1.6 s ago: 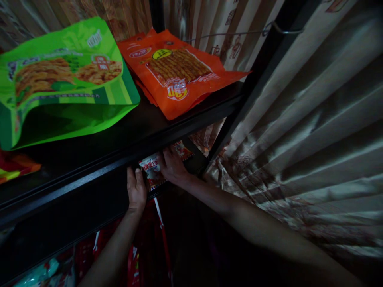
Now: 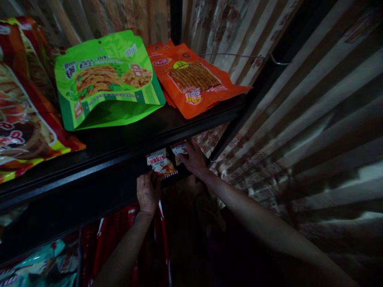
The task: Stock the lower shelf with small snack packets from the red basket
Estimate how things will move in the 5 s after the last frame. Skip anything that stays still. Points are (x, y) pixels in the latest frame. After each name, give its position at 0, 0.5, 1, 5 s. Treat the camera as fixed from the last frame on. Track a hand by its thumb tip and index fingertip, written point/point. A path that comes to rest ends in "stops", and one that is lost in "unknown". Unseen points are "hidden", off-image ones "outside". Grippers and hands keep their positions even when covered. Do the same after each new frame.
left hand: (158, 178)/(154, 173) (158, 177)/(155, 175) (165, 165)/(166, 157) (187, 163)/(185, 152)

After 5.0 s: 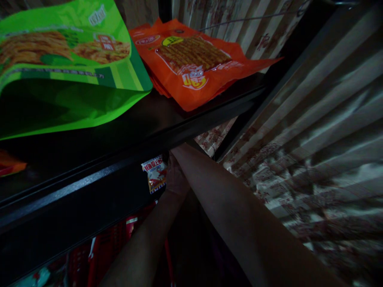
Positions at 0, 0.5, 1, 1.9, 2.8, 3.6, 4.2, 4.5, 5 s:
small white and orange snack packet: (155, 174) (155, 174) (151, 164) (155, 168) stops
small white and red snack packet: hidden hidden (181, 151) (176, 153) (176, 153) (176, 152) (173, 152) (168, 154) (165, 161)

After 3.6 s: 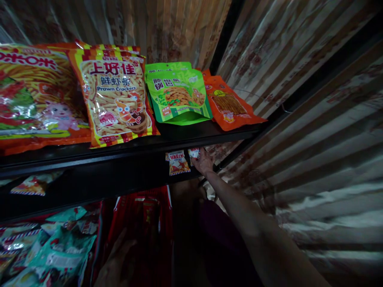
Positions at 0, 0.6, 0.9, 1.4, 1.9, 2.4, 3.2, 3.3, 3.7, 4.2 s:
small striped-edge snack packet: (36, 183) (36, 183) (36, 183) (36, 183) (36, 181) (37, 179) (88, 175) (91, 174) (81, 169) (81, 168)
left hand: (125, 254)/(135, 241) (125, 259)/(134, 241) (112, 278)/(123, 254) (77, 269)/(87, 260) unknown
right hand: (193, 158)/(200, 147) (191, 157)/(199, 148) (188, 155)/(195, 145) outside outside/(130, 263) (135, 280)/(132, 262) (133, 271)/(129, 251) (133, 270)/(129, 250) (134, 266)/(130, 248) (132, 271)/(128, 250)

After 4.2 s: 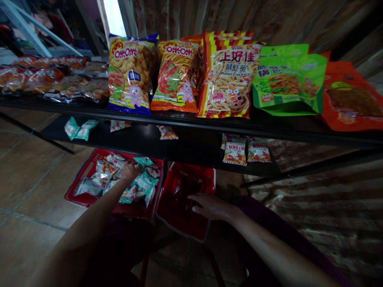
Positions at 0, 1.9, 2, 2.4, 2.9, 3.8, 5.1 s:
white snack packet with red lettering: hidden (145, 166) (150, 168) (170, 183) (188, 185) (176, 179) (185, 182)
left hand: (140, 166)/(138, 164) (151, 169)/(148, 167) (156, 172)/(153, 170) (174, 182)/(171, 182) (174, 177)/(177, 175) (167, 166)/(160, 172) (181, 187)/(180, 185)
right hand: (194, 209)/(188, 198) (192, 206)/(186, 197) (191, 204)/(185, 196) (184, 185)/(178, 178) (187, 186)/(186, 178) (185, 192)/(182, 186) (200, 171)/(200, 171)

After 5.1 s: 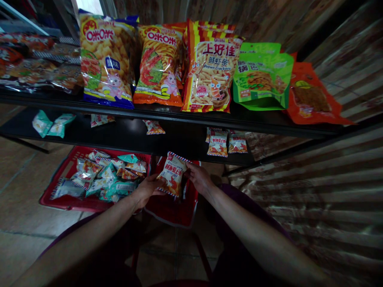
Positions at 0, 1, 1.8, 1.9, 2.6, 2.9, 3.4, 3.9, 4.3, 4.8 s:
white snack packet with red lettering: (172, 175) (172, 172) (173, 170) (172, 169) (175, 166) (175, 165) (176, 159) (163, 164) stops
right hand: (186, 163)/(186, 164) (184, 163)/(184, 162) (185, 163)/(182, 164) (182, 166)/(178, 167) (177, 174)/(176, 169) (177, 173)/(176, 169) (180, 170)/(179, 161) (170, 194)/(166, 171) (180, 170)/(182, 166) (178, 176)/(180, 172)

